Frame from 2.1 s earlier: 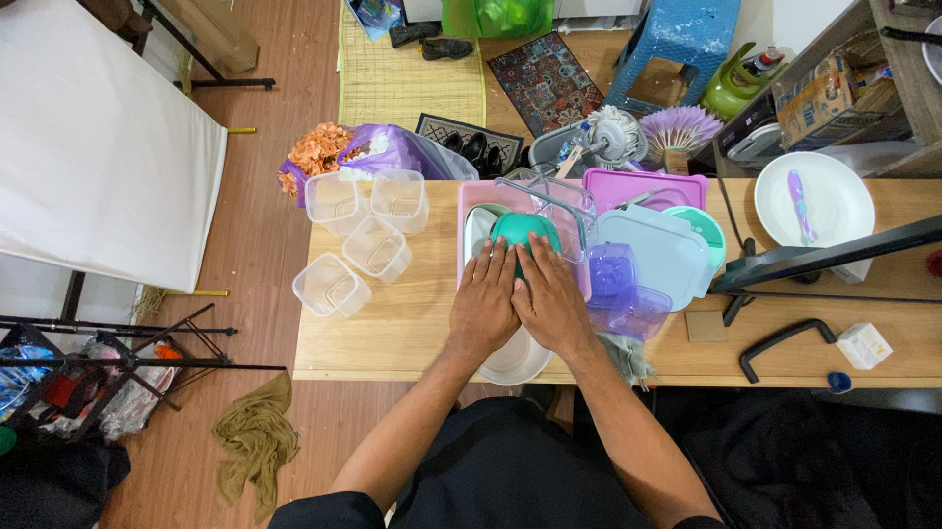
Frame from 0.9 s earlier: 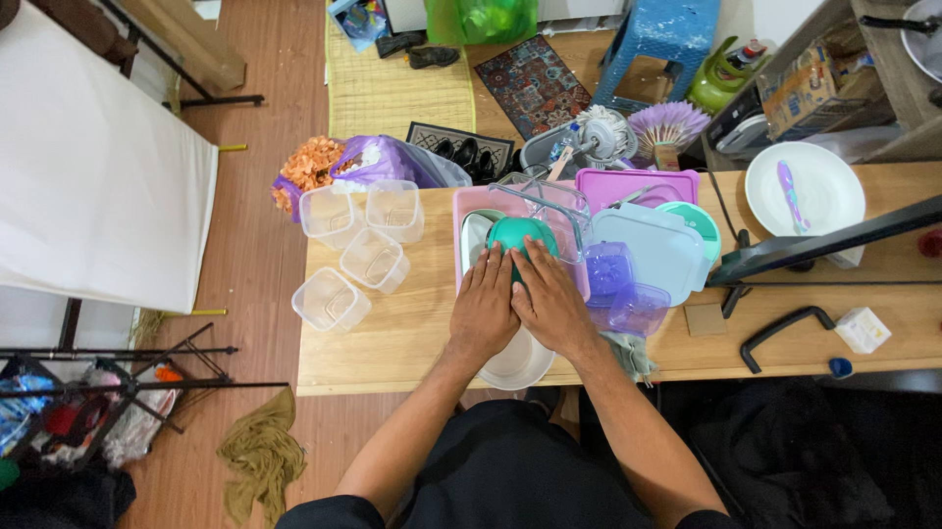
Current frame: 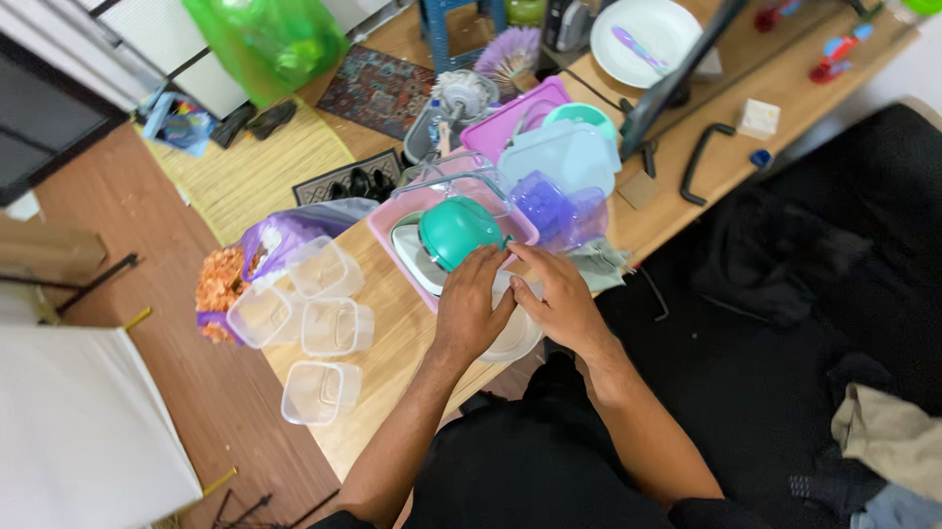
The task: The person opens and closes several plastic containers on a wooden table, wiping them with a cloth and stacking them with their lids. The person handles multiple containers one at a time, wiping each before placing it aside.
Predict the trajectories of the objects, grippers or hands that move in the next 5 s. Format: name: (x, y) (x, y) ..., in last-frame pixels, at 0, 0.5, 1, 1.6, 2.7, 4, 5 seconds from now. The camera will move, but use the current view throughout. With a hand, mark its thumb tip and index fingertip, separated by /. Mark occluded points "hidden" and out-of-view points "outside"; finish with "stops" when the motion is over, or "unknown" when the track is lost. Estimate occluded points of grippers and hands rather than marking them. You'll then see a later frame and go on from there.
clear plastic container: (324, 270) (324, 270) (324, 270) (324, 270) (343, 212) (461, 219) (429, 272)
grey-green cloth: (601, 266) (601, 266) (567, 272) (509, 257) (446, 161) (481, 180) (373, 229)
left hand: (510, 287)/(502, 250) (559, 295)/(551, 263) (523, 280)/(509, 250) (375, 287)/(347, 272) (358, 219)/(276, 188) (451, 228)/(381, 202) (420, 323)/(328, 270)
right hand: (512, 282)/(513, 243) (580, 292)/(592, 264) (565, 283)/(575, 254) (525, 249)/(531, 235) (469, 151)/(462, 116) (501, 148)/(465, 165) (420, 220)/(384, 220)

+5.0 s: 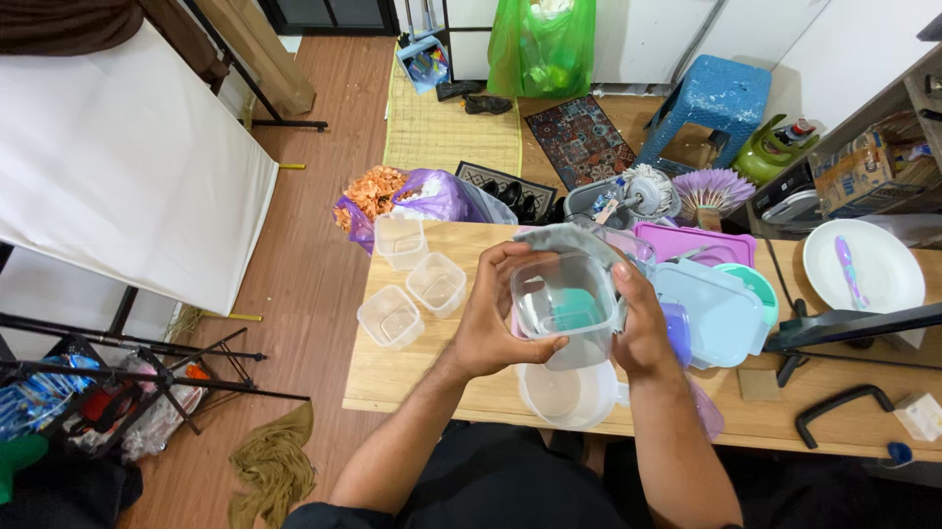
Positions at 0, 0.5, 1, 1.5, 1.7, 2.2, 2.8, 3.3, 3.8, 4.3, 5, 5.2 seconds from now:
clear plastic container: (564, 306) (538, 275) (554, 297) (604, 285) (635, 290) (640, 289) (648, 280) (623, 287) (575, 268) (568, 278) (558, 269) (549, 253)
grey-green cloth: (571, 242) (578, 281) (588, 281) (630, 323) (696, 308) (694, 258) (716, 270) (680, 254) (636, 250) (610, 263) (588, 257) (580, 274)
left hand: (561, 343)/(526, 247) (511, 296)/(478, 237) (545, 337)/(523, 253) (584, 295)/(553, 237) (624, 317)/(581, 230) (682, 330)/(632, 242) (681, 322)/(616, 257) (658, 310)/(611, 254) (565, 294)/(536, 259) (559, 328)/(544, 241) (556, 318)/(531, 234) (560, 299)/(530, 226)
right hand: (623, 267)/(584, 243) (589, 318)/(595, 272) (614, 309)/(596, 262) (662, 332)/(643, 290) (698, 317)/(692, 280) (702, 341)/(694, 274) (728, 309)/(730, 258) (671, 335)/(666, 280) (632, 299)/(646, 242) (607, 310)/(619, 255) (605, 291)/(597, 246) (575, 327)/(593, 272)

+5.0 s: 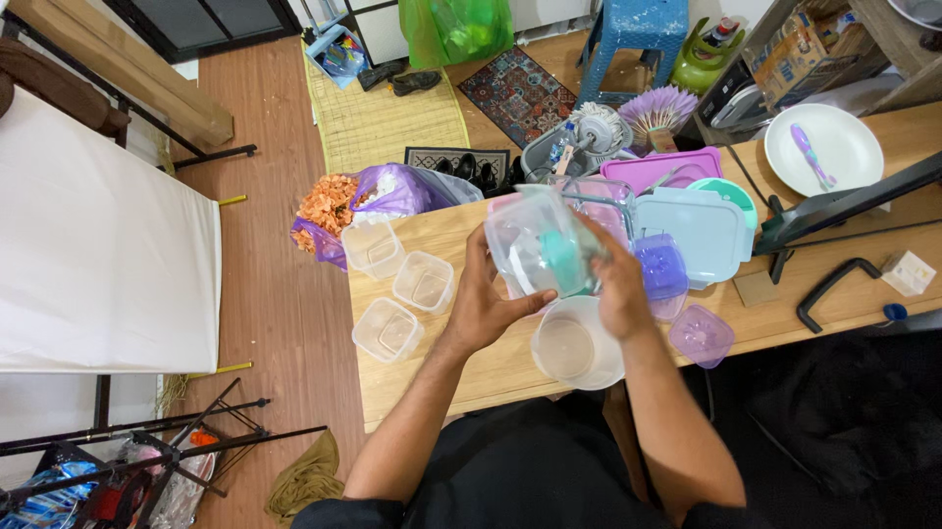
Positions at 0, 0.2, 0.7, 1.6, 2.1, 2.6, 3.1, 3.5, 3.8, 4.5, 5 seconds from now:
clear plastic container: (539, 245) (527, 232) (591, 251) (674, 258) (653, 214) (660, 258) (548, 227) (545, 253) (528, 246) (544, 276) (553, 296)
grey-green cloth: (567, 228) (565, 249) (610, 207) (662, 201) (698, 210) (655, 203) (591, 218) (587, 203) (566, 249) (555, 277) (569, 273)
left hand: (553, 299)/(504, 220) (552, 279)/(500, 212) (600, 307)/(560, 219) (684, 298)/(662, 216) (669, 254)/(604, 202) (673, 303)/(642, 231) (568, 262)/(507, 235) (555, 297)/(534, 250) (545, 296)/(511, 248) (543, 324)/(496, 235) (536, 315)/(491, 243)
right hand: (594, 258)/(573, 213) (575, 304)/(577, 244) (640, 238)/(606, 194) (716, 240)/(669, 191) (734, 273)/(704, 220) (704, 218)/(652, 193) (607, 301)/(594, 240) (592, 265)/(595, 197) (577, 287)/(570, 242) (546, 321)/(577, 244) (601, 274)/(559, 243)

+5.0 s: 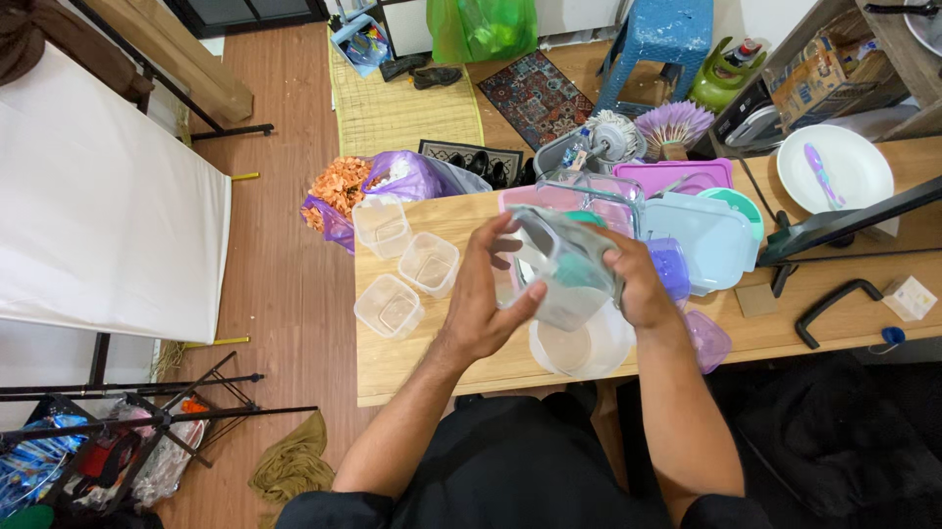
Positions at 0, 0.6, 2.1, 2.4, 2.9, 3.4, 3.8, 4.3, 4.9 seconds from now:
clear plastic container: (559, 272) (601, 230) (645, 225) (641, 231) (610, 204) (536, 200) (506, 237) (515, 222) (572, 212)
grey-green cloth: (577, 253) (647, 251) (662, 194) (644, 187) (657, 174) (576, 203) (517, 195) (541, 216) (610, 209)
left hand: (542, 286)/(504, 213) (574, 234)/(527, 191) (663, 238)/(600, 197) (634, 241)/(572, 206) (621, 252)/(541, 205) (555, 224)/(504, 179) (529, 269)/(481, 198) (498, 252)/(485, 187) (587, 226)/(552, 172)
right hand: (608, 255)/(569, 224) (628, 297)/(656, 243) (698, 227)/(675, 185) (679, 180)/(641, 173) (645, 225)/(642, 183) (582, 249)/(583, 207) (532, 238)/(533, 196) (565, 239)/(549, 197) (597, 252)/(618, 193)

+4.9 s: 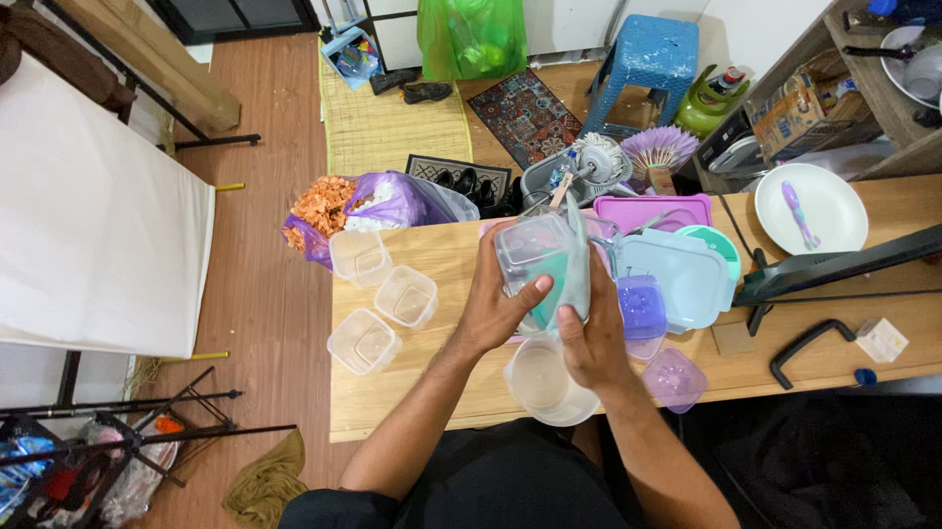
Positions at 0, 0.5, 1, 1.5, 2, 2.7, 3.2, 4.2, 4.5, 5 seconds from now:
clear plastic container: (539, 264) (585, 290) (591, 272) (605, 286) (584, 301) (518, 298) (516, 345) (496, 322) (516, 299) (578, 337)
grey-green cloth: (575, 264) (606, 229) (619, 256) (632, 247) (617, 275) (563, 297) (533, 282) (524, 297) (560, 308) (619, 293)
left hand: (553, 280)/(521, 221) (580, 292)/(535, 233) (601, 278)/(538, 244) (589, 288)/(541, 248) (587, 320)/(538, 257) (488, 308)/(468, 259) (496, 341)/(487, 282) (449, 318)/(449, 264) (483, 310)/(481, 253) (579, 380)/(567, 282)
right hand: (562, 309)/(584, 248) (652, 250)/(604, 234) (653, 311)/(636, 260) (652, 274)/(618, 248) (635, 299)/(609, 260) (538, 338)/(556, 282) (561, 287)/(530, 269) (536, 335)/(521, 292) (514, 350)/(566, 285) (640, 309)/(604, 290)

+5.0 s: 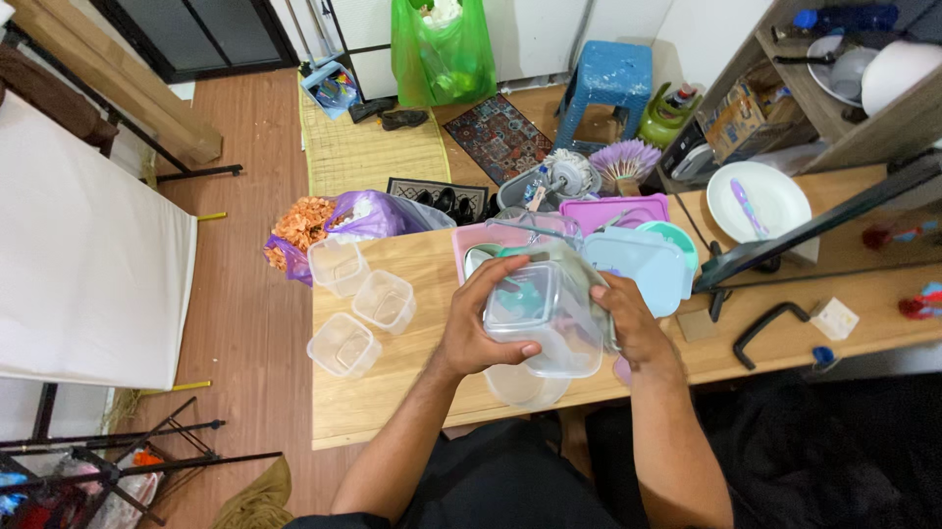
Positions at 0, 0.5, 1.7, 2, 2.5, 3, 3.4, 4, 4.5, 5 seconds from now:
clear plastic container: (542, 316) (582, 273) (568, 276) (518, 248) (511, 266) (464, 228) (514, 241) (535, 256) (556, 239) (585, 258)
grey-green cloth: (580, 276) (619, 274) (554, 224) (554, 234) (516, 215) (499, 247) (543, 241) (559, 238) (605, 240) (591, 226)
left hand: (539, 350)/(526, 260) (602, 311)/(562, 240) (590, 310)/(556, 237) (543, 271)/(488, 217) (527, 301)/(484, 230) (438, 249)/(451, 232) (503, 283)/(481, 243) (540, 277)/(498, 213) (538, 243)/(499, 207) (600, 290)/(559, 214)
right hand: (598, 289)/(568, 276) (633, 308)/(625, 256) (597, 231)/(565, 221) (581, 262)/(561, 222) (550, 235)/(526, 219) (503, 289)/(512, 243) (510, 281)/(542, 223) (584, 260)/(568, 230) (620, 261)/(598, 235) (622, 235)/(595, 215)

